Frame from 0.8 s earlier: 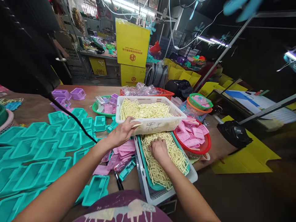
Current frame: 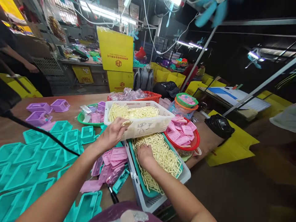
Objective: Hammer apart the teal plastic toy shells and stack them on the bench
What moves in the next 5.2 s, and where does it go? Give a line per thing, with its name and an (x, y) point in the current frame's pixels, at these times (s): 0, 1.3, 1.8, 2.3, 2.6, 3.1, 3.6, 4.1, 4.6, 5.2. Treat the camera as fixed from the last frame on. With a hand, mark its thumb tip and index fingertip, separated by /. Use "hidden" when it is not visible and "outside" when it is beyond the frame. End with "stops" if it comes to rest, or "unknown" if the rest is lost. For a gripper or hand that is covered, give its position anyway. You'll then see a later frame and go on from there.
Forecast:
pale yellow plastic sprue frame: (126, 123) (123, 153) (125, 154) (132, 153) (133, 152) (133, 153) (130, 156) (130, 152) (131, 161) (130, 155)
pale yellow plastic sprue frame: hidden (141, 145) (138, 153) (144, 153) (151, 147) (149, 146) (139, 151) (146, 145) (133, 155) (131, 152)
left hand: (129, 127)/(133, 125) (123, 150)/(125, 145) (126, 151)/(131, 144) (134, 149)/(137, 141) (131, 147)/(137, 143) (132, 147)/(137, 141) (126, 144)/(138, 147) (121, 140)/(139, 145) (133, 147)/(140, 150) (134, 148)/(140, 143)
right hand: (141, 152)/(139, 148) (146, 144)/(141, 143) (141, 146)/(137, 151) (149, 144)/(146, 144) (156, 143)/(156, 141) (152, 146)/(150, 144) (146, 146)/(145, 149) (154, 143)/(154, 145) (138, 147)/(138, 150) (152, 119)/(158, 113)

